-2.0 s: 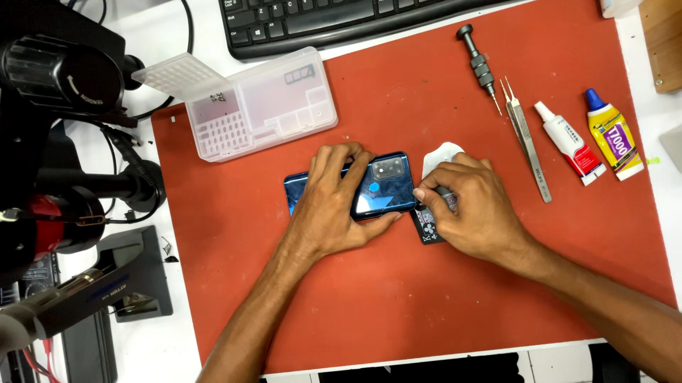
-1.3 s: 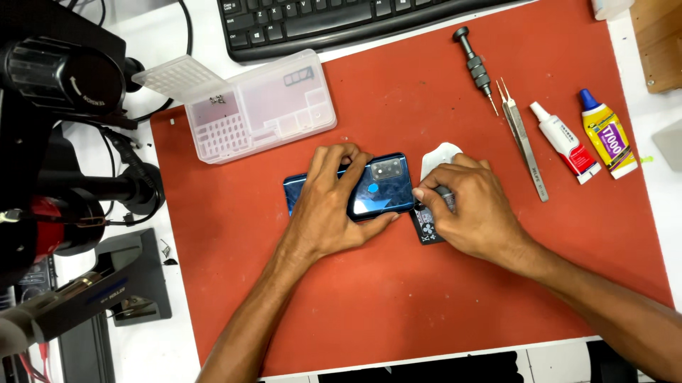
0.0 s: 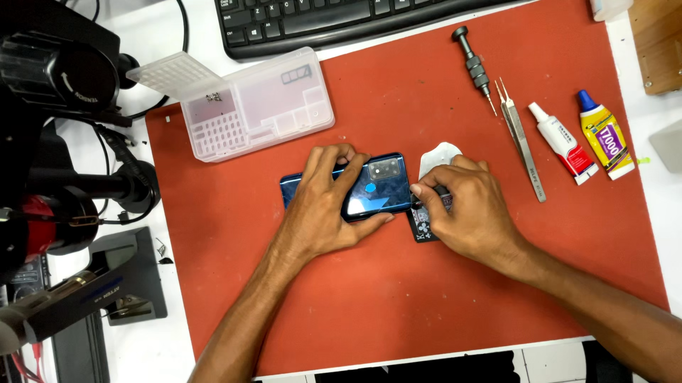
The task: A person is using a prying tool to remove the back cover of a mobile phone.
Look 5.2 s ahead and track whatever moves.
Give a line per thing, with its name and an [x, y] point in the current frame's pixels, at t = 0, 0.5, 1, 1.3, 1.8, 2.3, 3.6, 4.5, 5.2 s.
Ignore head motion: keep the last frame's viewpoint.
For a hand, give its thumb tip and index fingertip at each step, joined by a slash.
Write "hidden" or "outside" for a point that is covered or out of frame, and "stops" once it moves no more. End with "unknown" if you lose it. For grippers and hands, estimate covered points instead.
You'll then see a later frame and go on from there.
blue smartphone: [345, 189] [345, 189] [347, 199] stops
black playing card: [439, 215] [439, 215] [443, 237] [443, 244] [446, 244] [442, 245] [442, 241] [439, 238] [442, 244]
left hand: [389, 215]/[370, 155] [388, 216]/[371, 156] [391, 231]/[379, 167] [390, 238]/[381, 176] stops
right hand: [418, 186]/[421, 198] [413, 184]/[416, 192] [423, 220]/[420, 208] [419, 223]/[426, 227] [420, 220]/[424, 228] [420, 218]/[418, 225] [417, 212]/[411, 216] [414, 205]/[409, 209] [423, 220]/[419, 225]

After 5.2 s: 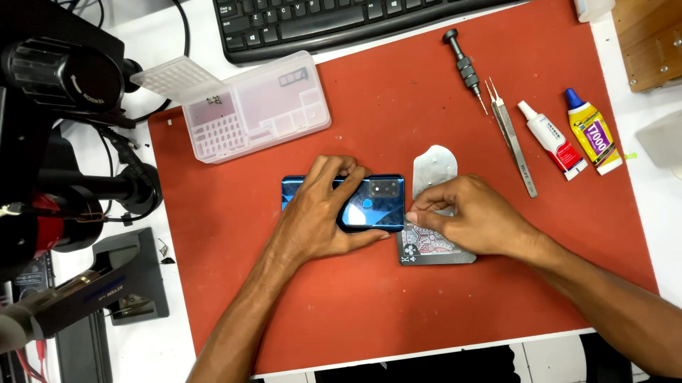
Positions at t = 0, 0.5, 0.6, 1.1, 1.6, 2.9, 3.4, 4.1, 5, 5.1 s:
left hand: [386, 232]/[371, 172] [386, 234]/[372, 173] [387, 234]/[373, 172] [386, 234]/[370, 172] [386, 234]/[370, 173] [383, 232]/[367, 171] [384, 233]/[369, 173] [382, 246]/[373, 185] stops
right hand: [418, 218]/[414, 223] [413, 212]/[408, 217] [413, 210]/[407, 216] [415, 206]/[409, 210] [420, 207]/[414, 210] [418, 204]/[411, 204] [407, 201]/[401, 205] [409, 228]/[409, 235] [421, 225]/[418, 233] [421, 223]/[418, 231]

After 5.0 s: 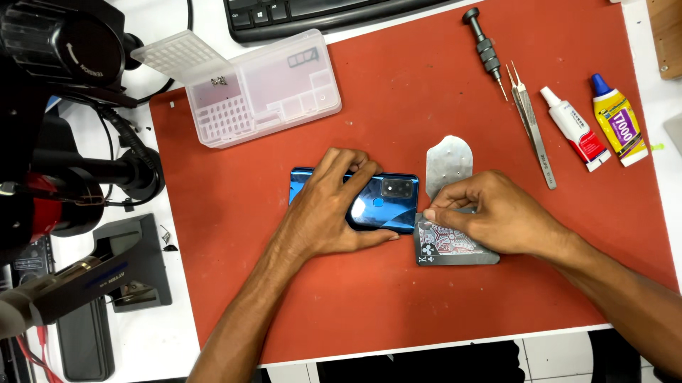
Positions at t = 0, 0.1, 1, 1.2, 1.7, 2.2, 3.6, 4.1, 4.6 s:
right hand: [434, 217]/[430, 225] [434, 215]/[430, 223] [429, 210]/[423, 217] [428, 211]/[422, 216] [423, 207]/[419, 213] [425, 203]/[421, 209] [436, 262]/[420, 207] [442, 269]/[438, 225] [441, 263]/[432, 215]

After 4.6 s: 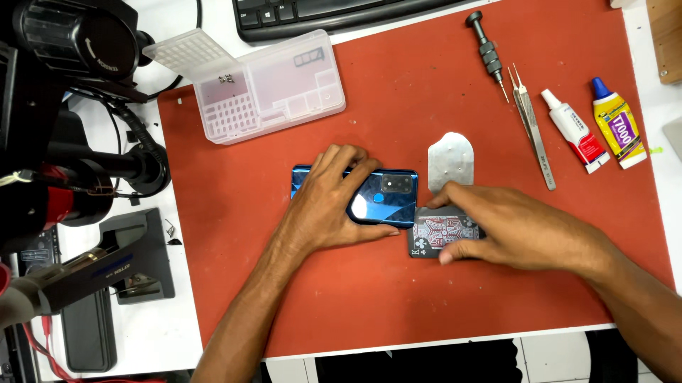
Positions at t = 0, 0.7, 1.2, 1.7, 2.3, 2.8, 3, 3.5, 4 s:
blue smartphone: [355, 197] [353, 198] [363, 208] [365, 210] stops
black playing card: [448, 233] [463, 210] [465, 181] [444, 161] [434, 172] [437, 176] [438, 176] [437, 170] [430, 166]
left hand: [400, 231]/[381, 167] [399, 234]/[379, 170] [406, 255]/[391, 183] [394, 256]/[386, 181] [400, 255]/[387, 187] [412, 249]/[384, 189] [412, 250]/[387, 191] [412, 249]/[386, 190] [414, 254]/[380, 187]
right hand: [441, 258]/[433, 212] [465, 192]/[458, 198] [453, 195]/[432, 174] [423, 166]/[422, 159] [416, 188]/[412, 170] [417, 186]/[417, 172] [418, 190]/[417, 173] [416, 183]/[417, 170] [411, 177]/[410, 164]

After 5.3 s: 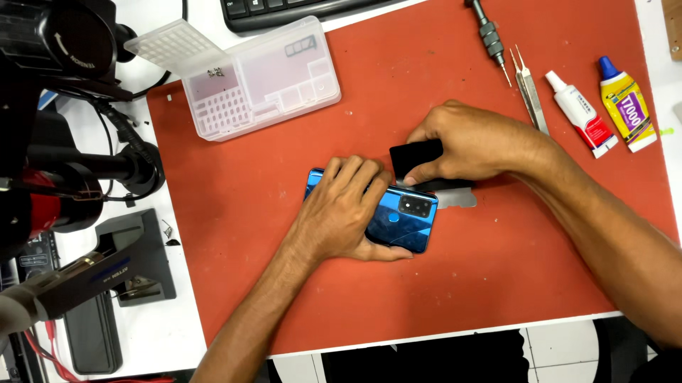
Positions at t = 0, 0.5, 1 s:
black playing card: [428, 164] [448, 172] [454, 173]
right hand: [407, 181]/[437, 173] [424, 188]/[450, 184] [421, 191]/[439, 186]

